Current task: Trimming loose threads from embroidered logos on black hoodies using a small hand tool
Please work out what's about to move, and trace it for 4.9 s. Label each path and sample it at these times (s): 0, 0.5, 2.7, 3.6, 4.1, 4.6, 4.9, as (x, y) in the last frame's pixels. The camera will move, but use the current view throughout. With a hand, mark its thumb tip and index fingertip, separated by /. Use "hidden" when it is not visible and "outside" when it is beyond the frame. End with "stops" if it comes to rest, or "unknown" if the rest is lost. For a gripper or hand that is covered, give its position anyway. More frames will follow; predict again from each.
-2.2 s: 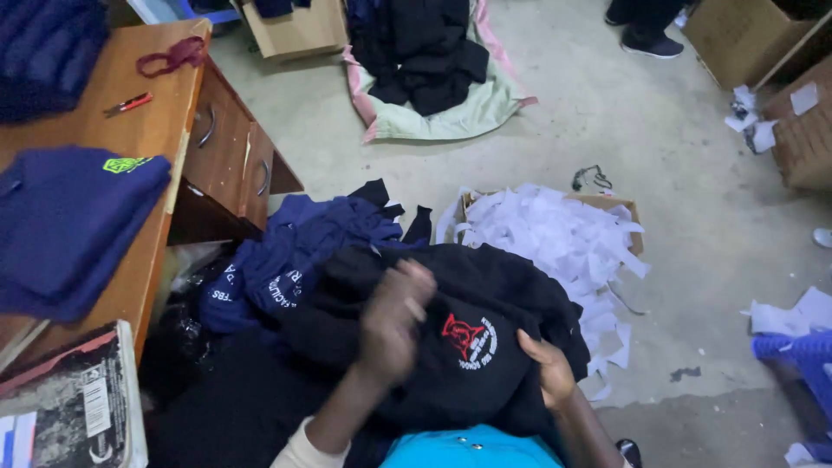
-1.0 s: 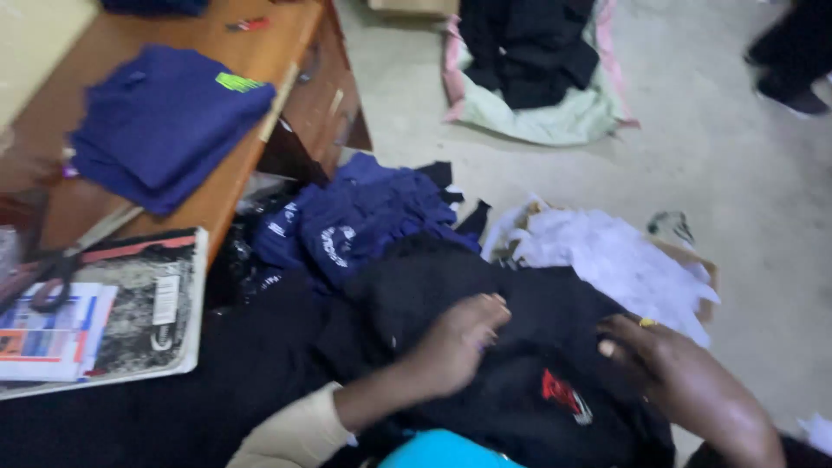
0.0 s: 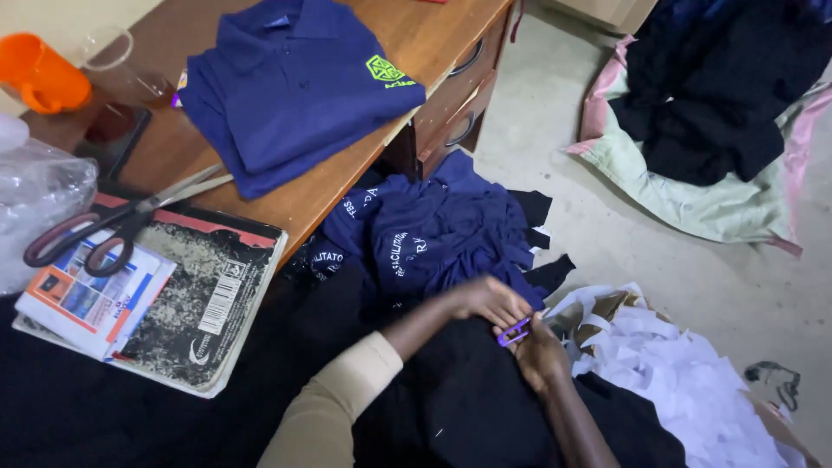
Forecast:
purple thread snips: (515, 333) (526, 312) (740, 330) (720, 281) hidden hidden hidden
black hoodie with red logo: (501, 409) (501, 409) (501, 409) (501, 409) (500, 383) (538, 377) (529, 381)
bundle of navy shirts with white lettering: (435, 234) (438, 234) (596, 290) (473, 17) (440, 36) stops
navy shirt with white lettering: hidden hidden hidden (484, 283) (484, 283) (504, 282) (501, 266)
left hand: (516, 314)/(526, 315) (491, 277)/(479, 263) (560, 356)/(595, 266) outside unknown
right hand: (536, 313)/(515, 307) (496, 317)/(543, 268) (636, 393)/(638, 392) (696, 254)/(665, 248) (525, 332)/(523, 343) (519, 348)/(515, 353) (548, 316)/(555, 301)

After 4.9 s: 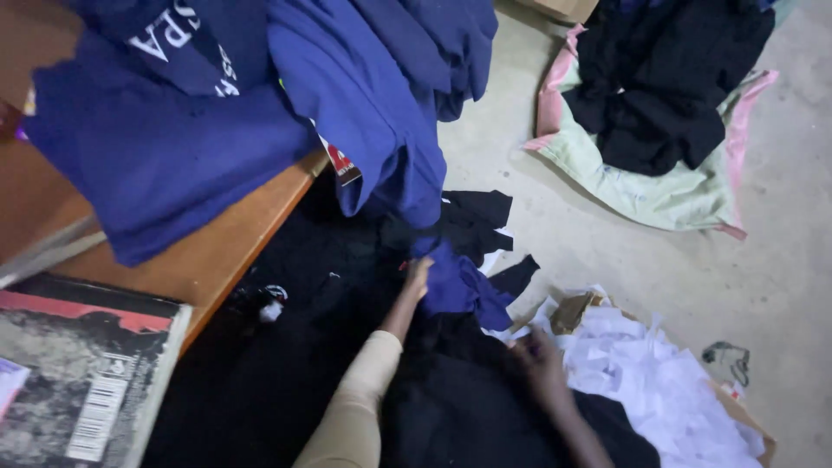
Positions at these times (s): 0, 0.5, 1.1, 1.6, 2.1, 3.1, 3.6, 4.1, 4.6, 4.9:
purple thread snips: hidden hidden (662, 370) hidden hidden outside outside outside outside outside
black hoodie with red logo: (494, 403) (494, 403) (494, 403) (494, 403) (491, 424) outside outside outside outside hidden
black hoodie with red logo: (351, 319) (351, 319) (351, 319) (351, 319) (369, 335) (485, 409) outside outside outside outside
navy shirt with white lettering: (458, 283) (689, 395) (452, 26) outside stops
left hand: (435, 261)/(433, 260) (594, 418)/(627, 304) outside (525, 350)/(525, 347) (390, 299)/(391, 299) outside outside outside outside outside
right hand: (508, 346)/(515, 327) (720, 384)/(772, 399) (626, 363)/(597, 347) (538, 331)/(550, 299) (443, 379)/(454, 369) outside/(475, 427) outside outside outside outside

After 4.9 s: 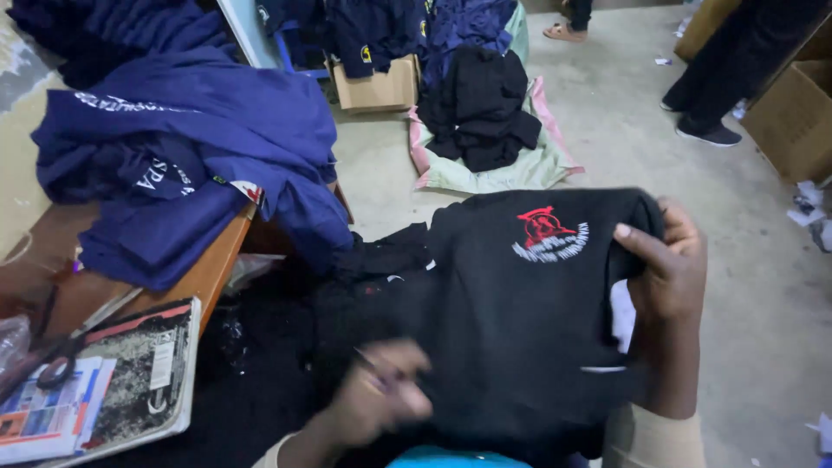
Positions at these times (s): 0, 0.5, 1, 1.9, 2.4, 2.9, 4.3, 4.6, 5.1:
purple thread snips: (377, 373) (518, 442) (485, 404) (430, 340) (497, 407) (487, 394) (493, 390) (498, 393) (485, 390)
black hoodie with red logo: (520, 312) (476, 359) (492, 361) (460, 354) (451, 357) stops
left hand: (406, 393)/(402, 360) outside/(506, 465) (498, 440)/(514, 441) (455, 349)/(436, 356) (504, 413)/(517, 376) (494, 404)/(498, 376) (492, 396)/(495, 377) (492, 396)/(498, 382) (488, 397)/(492, 376)
right hand: (606, 236)/(617, 215) (572, 323)/(576, 345) (585, 351)/(563, 353) (564, 338)/(556, 322) (519, 370)/(511, 368) (525, 374)/(521, 359) (520, 374)/(512, 358) (520, 374)/(513, 359) (538, 371)/(531, 361)

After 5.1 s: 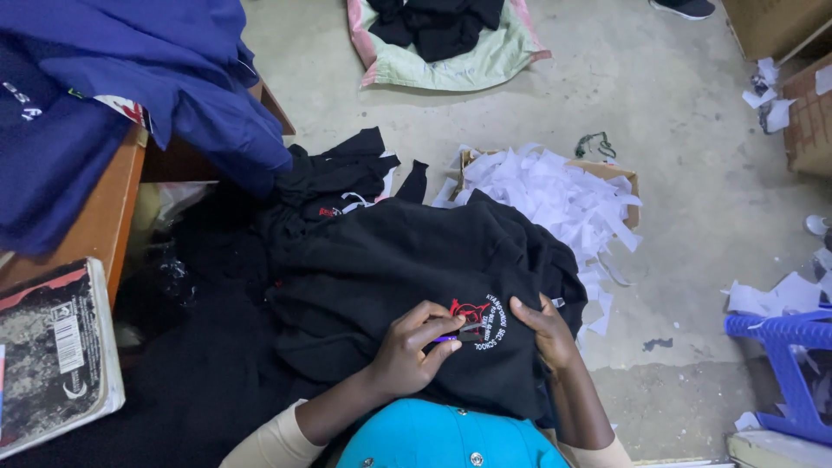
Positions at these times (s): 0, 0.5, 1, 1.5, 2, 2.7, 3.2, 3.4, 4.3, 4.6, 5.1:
right hand: (509, 302)/(501, 289) (522, 313)/(515, 293) (512, 298)/(502, 286) (505, 309)/(489, 292) (504, 315)/(494, 291) stops

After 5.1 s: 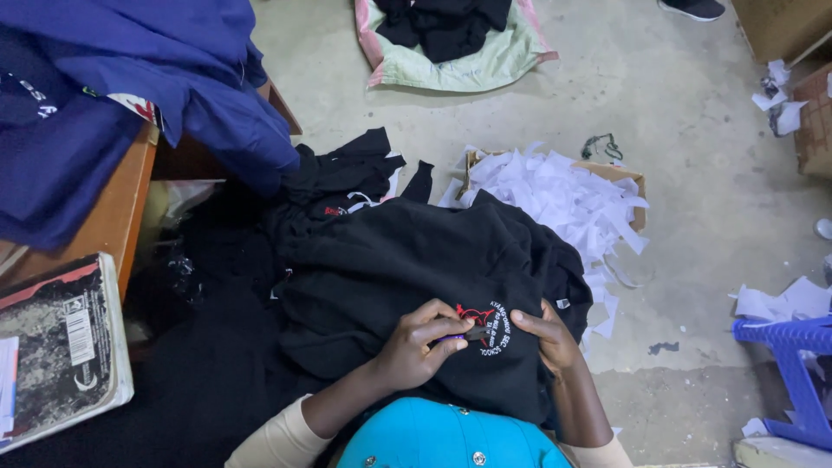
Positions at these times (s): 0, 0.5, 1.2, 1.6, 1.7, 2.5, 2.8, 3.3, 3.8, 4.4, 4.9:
purple thread snips: (463, 337) (460, 336) (473, 334) (473, 331) (461, 332) (459, 335) (463, 335) (470, 329) (461, 332) (479, 330) (477, 334)
right hand: (510, 314)/(495, 294) (509, 315)/(494, 292) (509, 315)/(494, 294) (508, 319)/(502, 291) (507, 322)/(499, 297) (506, 323)/(500, 308) (504, 325)/(500, 307) (502, 327)/(497, 310) (520, 301)/(506, 284) (512, 309)/(509, 281) (513, 307)/(519, 289)

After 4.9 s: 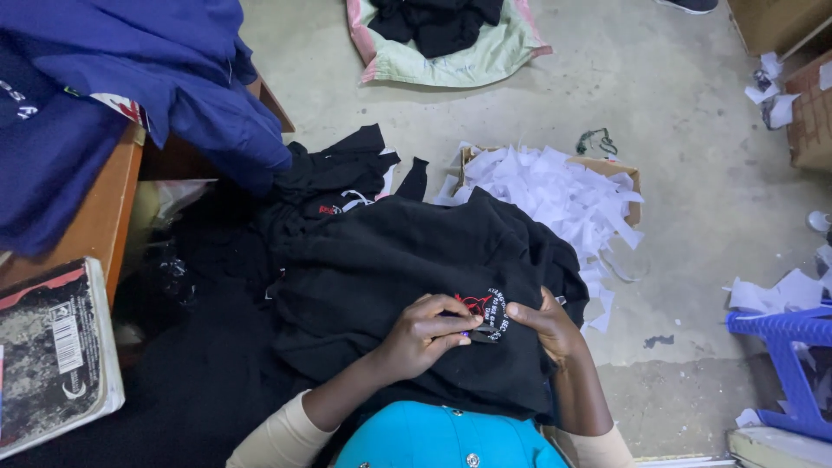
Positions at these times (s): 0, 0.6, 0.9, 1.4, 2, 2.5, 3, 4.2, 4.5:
purple thread snips: (473, 334) (473, 330) (478, 331) (450, 336) (440, 338) (453, 335) (447, 330) stops
left hand: (472, 340)/(481, 323) (469, 335)/(474, 322) (471, 335)/(476, 328) (447, 342)/(455, 315) (451, 341)/(453, 312) (451, 341)/(456, 320) (449, 335)/(451, 313) stops
right hand: (509, 306)/(514, 287) (497, 309)/(499, 286) (498, 308)/(502, 288) (522, 308)/(508, 294) (521, 307)/(506, 297) (525, 310)/(507, 299) (528, 315)/(512, 301) stops

